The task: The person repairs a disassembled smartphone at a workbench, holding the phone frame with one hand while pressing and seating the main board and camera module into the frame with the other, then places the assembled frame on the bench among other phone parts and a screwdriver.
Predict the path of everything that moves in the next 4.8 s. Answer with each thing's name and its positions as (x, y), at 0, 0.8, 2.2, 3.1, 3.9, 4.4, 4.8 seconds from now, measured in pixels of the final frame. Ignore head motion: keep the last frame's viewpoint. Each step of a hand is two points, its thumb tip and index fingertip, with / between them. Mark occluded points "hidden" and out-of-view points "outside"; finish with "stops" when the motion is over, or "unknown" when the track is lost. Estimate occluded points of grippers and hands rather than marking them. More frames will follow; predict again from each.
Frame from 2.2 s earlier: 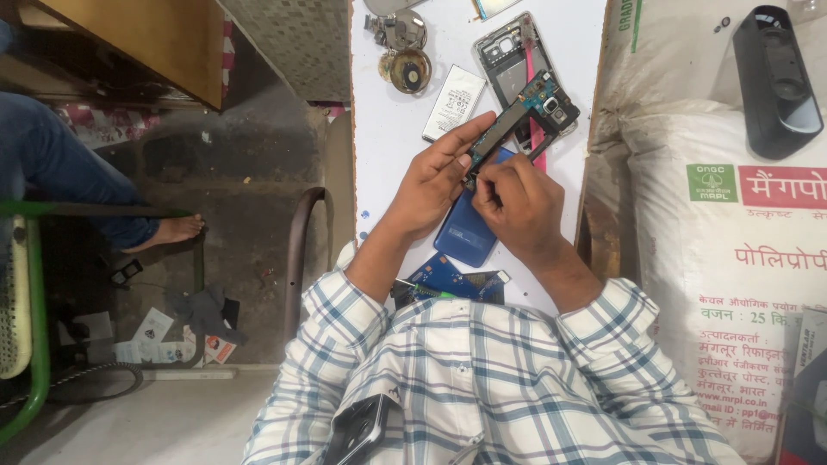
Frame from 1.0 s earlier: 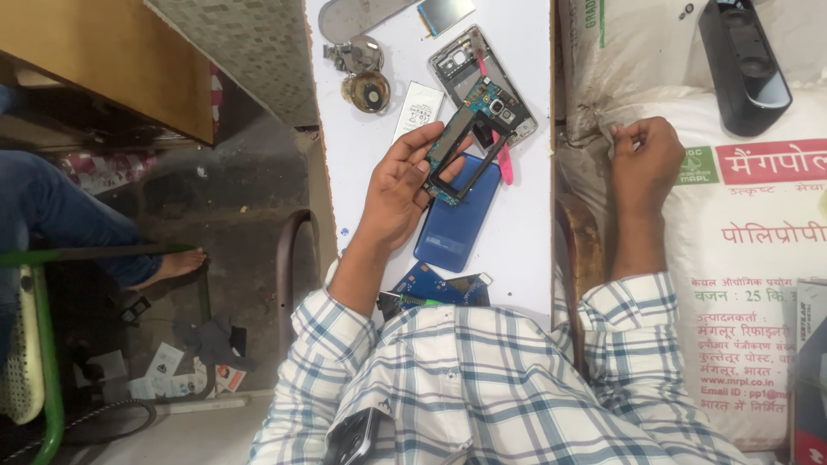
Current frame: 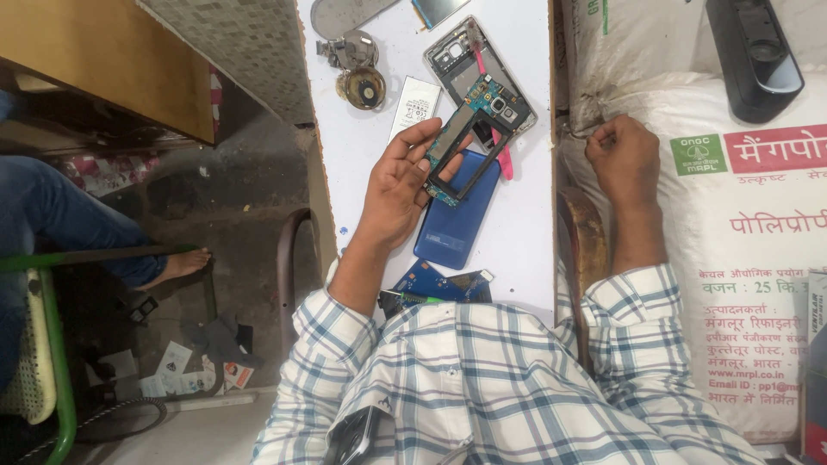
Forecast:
black phone frame with circuit board: (470, 142) (469, 144) (472, 149) (479, 151) (485, 150) stops
left hand: (430, 155)/(440, 122) (428, 158)/(434, 121) (425, 164)/(431, 125) (432, 167)/(438, 124) (436, 163)/(444, 123) (444, 162)/(452, 121) (447, 162)/(452, 119)
right hand: (591, 140)/(599, 137) (634, 100)/(614, 131) (650, 117)/(631, 133) (625, 115)/(615, 124) (658, 120)/(657, 118) (634, 108)/(641, 82) (571, 132)/(582, 121)

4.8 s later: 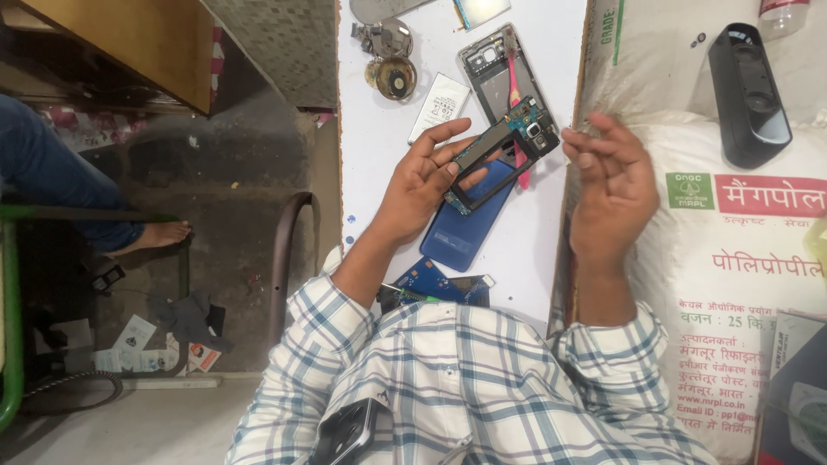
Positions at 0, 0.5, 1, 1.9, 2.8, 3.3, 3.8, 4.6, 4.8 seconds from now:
right hand: (582, 150)/(594, 140) (525, 164)/(526, 155) (518, 162)/(520, 154) (514, 168)/(519, 163) (510, 172)/(513, 166) (494, 182)/(495, 178) (499, 178)/(501, 174) (485, 188)/(484, 183) (479, 197)/(475, 192)

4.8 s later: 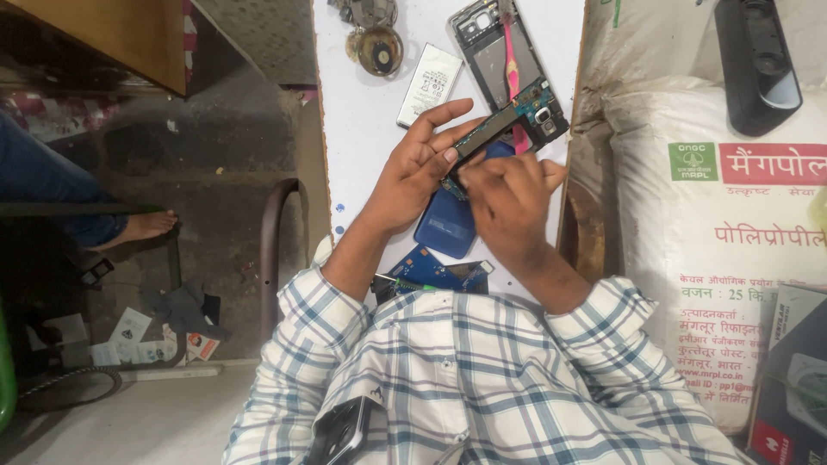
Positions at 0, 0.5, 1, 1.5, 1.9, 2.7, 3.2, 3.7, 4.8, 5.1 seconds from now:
black phone frame with circuit board: (504, 136) (504, 136) (503, 137) (503, 137) (503, 136) (502, 133) (500, 132) (498, 139) (474, 136) (471, 139)
left hand: (457, 149)/(468, 103) (458, 148)/(470, 103) (457, 150)/(469, 102) (459, 147)/(470, 101) (458, 147)/(470, 101) (458, 148)/(468, 101) (457, 150)/(468, 101) (453, 147)/(464, 103) (422, 133)/(427, 95) (420, 134)/(427, 99)
right hand: (472, 176)/(468, 171) (474, 174)/(468, 174) (471, 174)/(470, 172) (472, 174)/(468, 171) (476, 170)/(471, 168) (473, 170)/(470, 166) (482, 168)/(470, 167) (514, 149)/(516, 142) (562, 123)/(566, 112) (557, 137)/(559, 121)

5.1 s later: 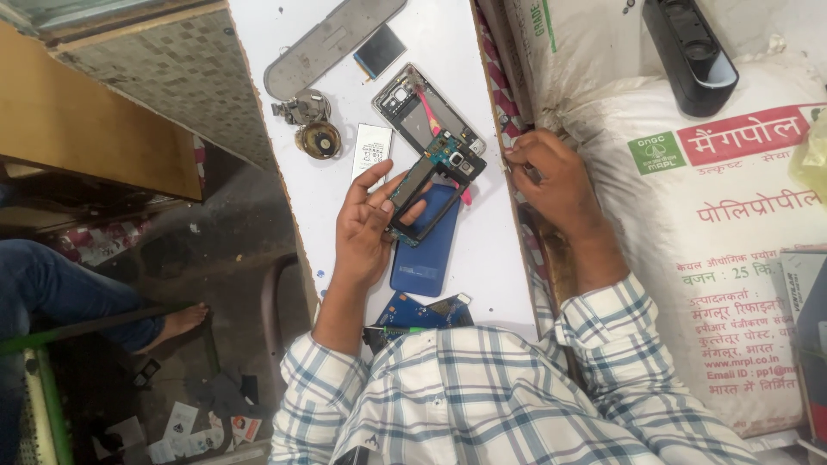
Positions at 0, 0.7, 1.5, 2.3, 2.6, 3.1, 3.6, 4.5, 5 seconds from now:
black phone frame with circuit board: (434, 189) (442, 184) (444, 178) (439, 176) (433, 180) (444, 160) (458, 194) (225, 185) (216, 194)
left hand: (386, 196)/(389, 164) (404, 189)/(408, 156) (405, 182)/(405, 143) (394, 195)/(399, 158) (392, 196)/(402, 164) (411, 192)/(421, 163) (447, 223)/(464, 185) (209, 221)/(226, 157) (214, 232)/(202, 168)
right hand: (514, 168)/(511, 154) (525, 143)/(521, 134) (554, 135)/(549, 122) (501, 189)/(503, 185) (505, 176)/(492, 172) (487, 162)/(480, 151) (502, 169)/(499, 158) (599, 114)/(622, 94) (534, 151)/(544, 150)

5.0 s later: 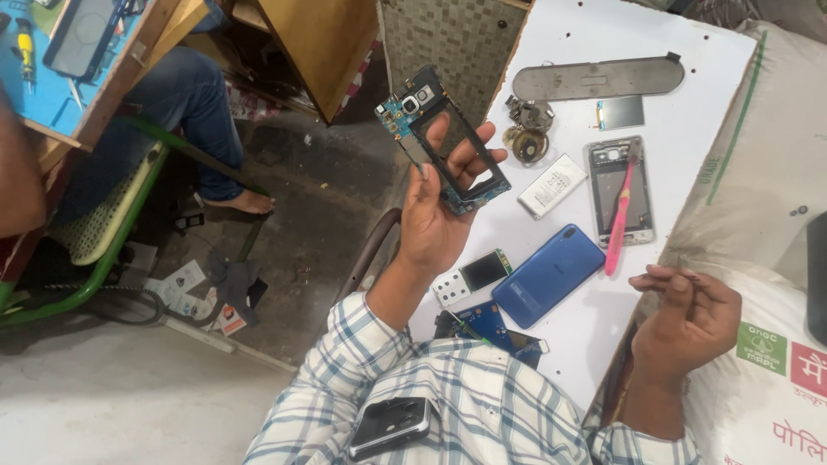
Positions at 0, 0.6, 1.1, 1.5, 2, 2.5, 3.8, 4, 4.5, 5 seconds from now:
black phone frame with circuit board: (443, 142) (467, 165) (493, 198) (528, 223) (552, 249) (528, 218) (522, 201) (523, 202) (529, 216) (556, 246)
left hand: (424, 167)/(445, 117) (464, 193)/(472, 141) (508, 231)/(508, 185) (537, 272)/(545, 229) (506, 223)/(529, 224) (472, 195)/(494, 191) (461, 192)/(483, 181) (463, 192)/(483, 179) (478, 204)/(495, 193) (520, 232)/(532, 218)
right hand: (683, 277)/(687, 282) (657, 282)/(658, 282) (609, 297)/(610, 288) (560, 301)/(560, 290) (592, 290)/(590, 283) (670, 294)/(668, 285) (713, 288)/(710, 289) (712, 288)/(712, 285) (692, 283)/(697, 280) (619, 273)/(622, 268)

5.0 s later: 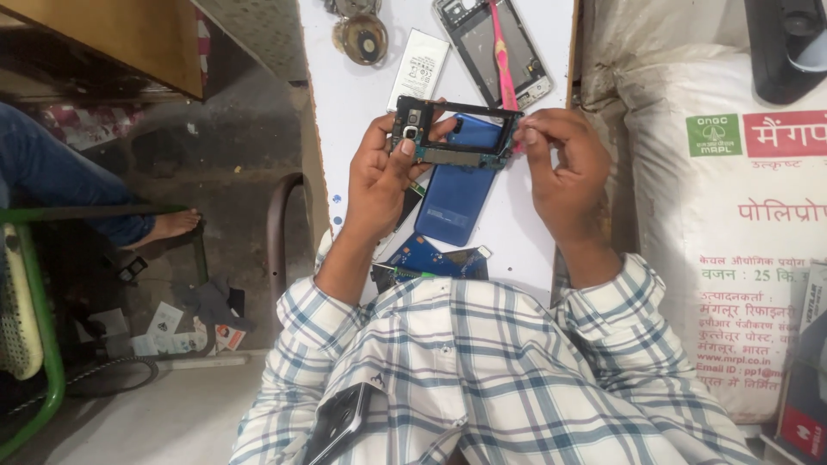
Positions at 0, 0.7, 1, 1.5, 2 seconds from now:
left hand: (408, 138)/(418, 113) (413, 140)/(406, 96) (418, 145)/(408, 98) (425, 154)/(414, 103) (439, 146)/(436, 123)
right hand: (531, 131)/(531, 123) (561, 122)/(561, 114) (542, 124)/(544, 115) (524, 125)/(530, 105) (516, 118)/(521, 90)

